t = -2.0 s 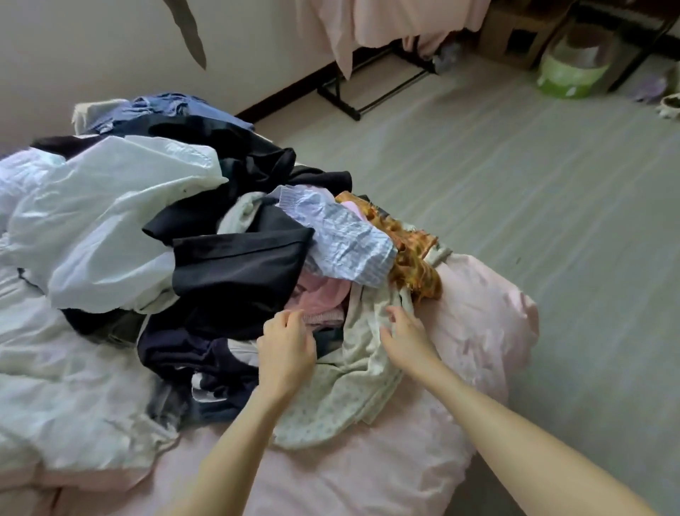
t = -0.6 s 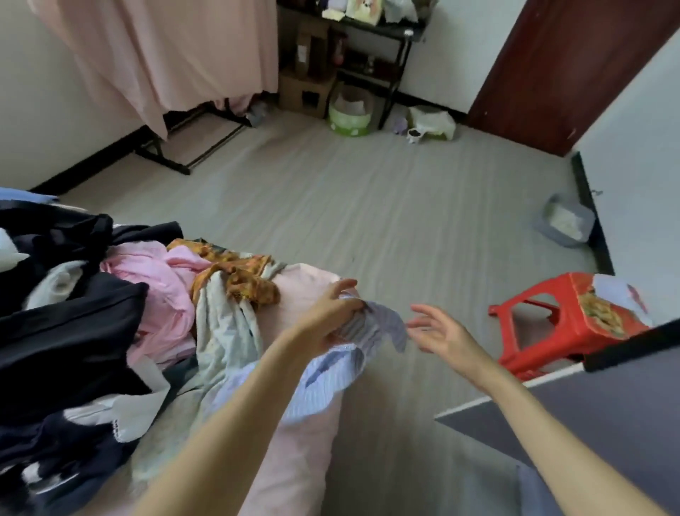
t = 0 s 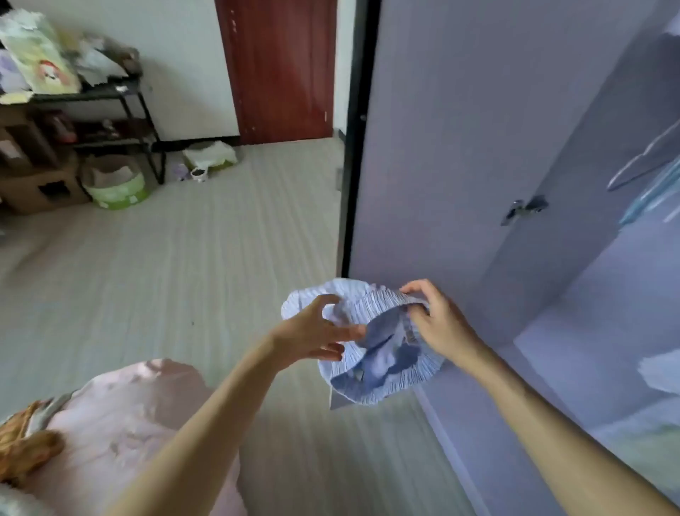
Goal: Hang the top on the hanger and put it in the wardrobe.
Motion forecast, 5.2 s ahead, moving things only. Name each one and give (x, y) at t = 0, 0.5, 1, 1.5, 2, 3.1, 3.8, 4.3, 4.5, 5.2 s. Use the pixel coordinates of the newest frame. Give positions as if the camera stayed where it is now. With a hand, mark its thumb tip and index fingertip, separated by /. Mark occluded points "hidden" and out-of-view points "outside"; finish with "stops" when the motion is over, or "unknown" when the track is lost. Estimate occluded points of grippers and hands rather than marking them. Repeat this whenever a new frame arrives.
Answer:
blue striped top: (374, 340) (576, 363) (591, 275) (569, 235) (566, 245) (580, 353) (593, 362) outside (673, 365) outside
left hand: (374, 343)/(349, 307) (576, 307)/(565, 289) (617, 179)/(628, 166) (619, 168)/(623, 164) (618, 178)/(624, 182) (625, 283)/(636, 296) (592, 256)/(610, 263) (607, 271)/(612, 274) (673, 277)/(672, 253) outside
right hand: (412, 304)/(399, 292) (627, 272)/(618, 252) outside/(674, 230) outside outside outside outside outside outside outside

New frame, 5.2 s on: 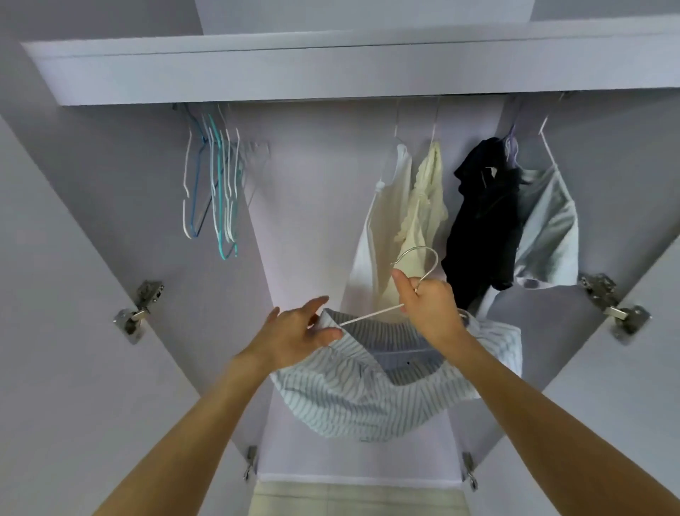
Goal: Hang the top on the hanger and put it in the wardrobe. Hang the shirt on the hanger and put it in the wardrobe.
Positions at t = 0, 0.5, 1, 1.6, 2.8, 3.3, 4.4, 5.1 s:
blue striped top: (382, 383) (433, 405) (584, 457) (486, 300) (473, 229) (483, 245) hidden hidden
white wire hanger: (402, 311) (438, 320) (528, 324) (505, 194) (488, 140) (515, 147) hidden hidden
pale yellow top: (420, 223) (420, 223) (420, 223) (419, 253) (418, 257) (434, 273) hidden hidden
left hand: (335, 327)/(326, 307) (355, 320)/(354, 319) (427, 289)/(425, 263) (426, 225)/(423, 198) (425, 243)/(425, 210) (283, 438)/(274, 413) unknown
right hand: (395, 270)/(408, 303) (506, 372)/(516, 376) (559, 357)/(570, 376) (508, 244)/(511, 254) (499, 219)/(512, 186) (345, 387)/(330, 380) unknown

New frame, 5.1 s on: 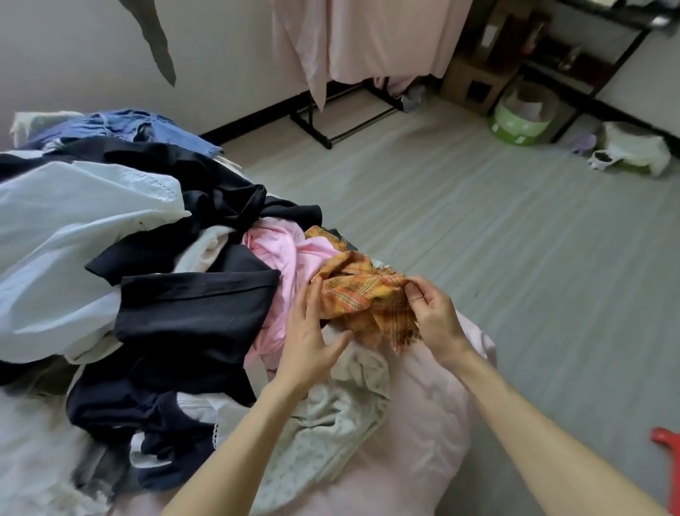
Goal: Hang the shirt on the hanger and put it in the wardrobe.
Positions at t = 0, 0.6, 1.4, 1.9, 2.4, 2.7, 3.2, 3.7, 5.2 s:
orange plaid shirt: (363, 296) (499, 309) (599, 287) outside outside outside outside hidden hidden
left hand: (352, 329)/(323, 273) (484, 268)/(479, 317) (541, 259)/(533, 277) outside (668, 438)/(657, 438) outside outside unknown
right hand: (402, 282)/(386, 281) (641, 244)/(574, 229) outside outside outside outside outside unknown

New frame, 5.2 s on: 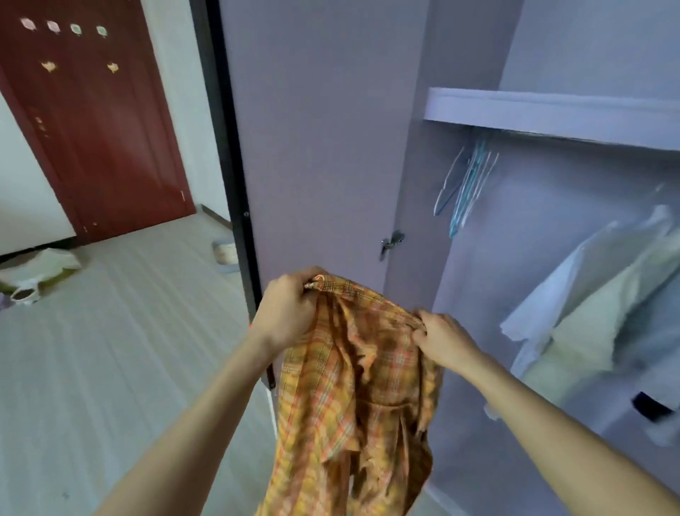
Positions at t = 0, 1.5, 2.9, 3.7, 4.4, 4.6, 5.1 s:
orange plaid shirt: (356, 394) (412, 280) (437, 314) (429, 310) (439, 290) (435, 299) (420, 301)
white wire hanger: (481, 186) (481, 172) (531, 280) (522, 266) (521, 230) (520, 228) (492, 216)
left hand: (305, 284)/(331, 277) (431, 222)/(426, 224) (430, 233)/(438, 228) (418, 225)/(430, 221) (451, 282)/(437, 258) (460, 252)/(451, 235) (441, 213)/(421, 230)
right hand: (418, 327)/(408, 322) (473, 202)/(473, 197) (506, 308)/(505, 323) (498, 274)/(495, 291) (500, 242)/(492, 253) (498, 231)/(486, 246) (470, 282)/(463, 283)

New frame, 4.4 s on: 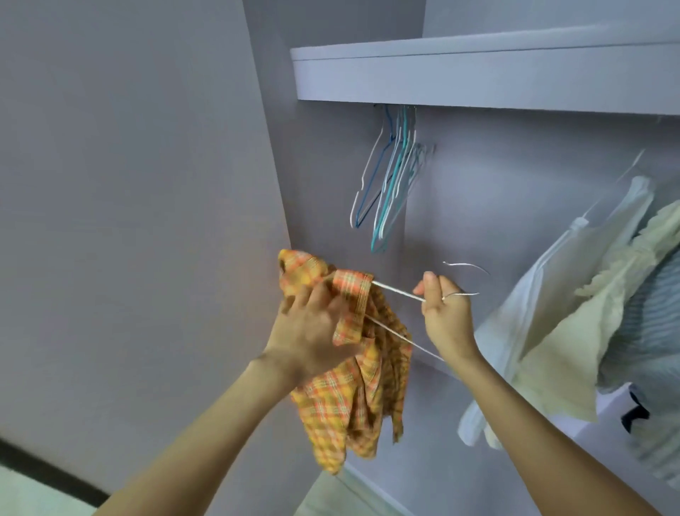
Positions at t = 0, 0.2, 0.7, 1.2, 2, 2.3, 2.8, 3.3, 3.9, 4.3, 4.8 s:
orange plaid shirt: (345, 362) (337, 379) (319, 382) (329, 397) (365, 366) (365, 371) (358, 372) (357, 362) (373, 355) (413, 364) (410, 377)
white wire hanger: (414, 314) (411, 316) (387, 264) (385, 333) (391, 335) (385, 302) (374, 286) (358, 255) (385, 270) (411, 267) (418, 284)
left hand: (360, 347)/(342, 308) (370, 299)/(358, 271) (339, 241)/(318, 267) (354, 266)/(329, 297) (356, 295)/(335, 271) (346, 270)/(322, 262) (281, 293)/(296, 280) (325, 247)/(304, 254) (299, 254)/(302, 242) (361, 275)/(355, 251) (380, 269)/(375, 283)
right hand: (427, 273)/(415, 294) (415, 267)/(404, 288) (386, 346)/(378, 345) (353, 342)/(346, 309) (437, 279)/(438, 277) (436, 296)/(441, 274) (446, 282)/(449, 275) (408, 293)/(418, 303) (404, 254)/(404, 250) (427, 253)/(424, 242) (489, 325)/(500, 336)

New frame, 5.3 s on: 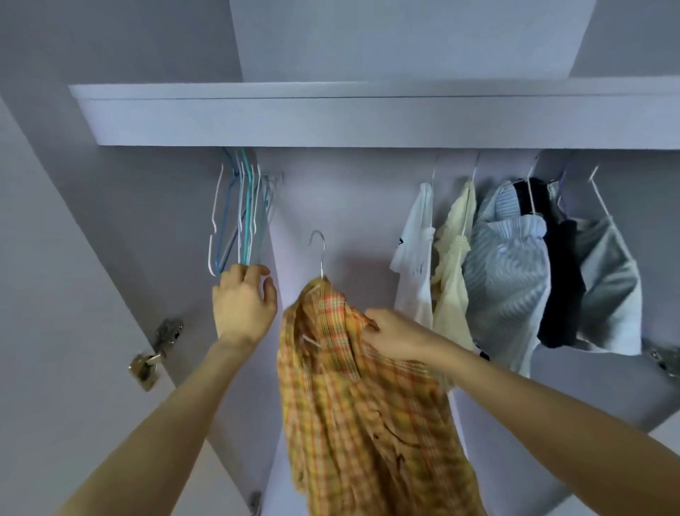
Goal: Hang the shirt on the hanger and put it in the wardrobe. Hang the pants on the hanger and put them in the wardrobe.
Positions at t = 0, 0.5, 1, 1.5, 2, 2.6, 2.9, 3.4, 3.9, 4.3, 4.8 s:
orange plaid shirt: (367, 410) (293, 301) (278, 290) outside stops
white wire hanger: (322, 293) (280, 167) (263, 176) (266, 193) stops
left hand: (262, 285)/(261, 276) (257, 272)/(249, 236) (245, 270)/(243, 238) (203, 379)/(193, 349) unknown
right hand: (363, 326)/(373, 334) (305, 223)/(303, 224) (281, 233)/(283, 234) (263, 347)/(253, 325) unknown

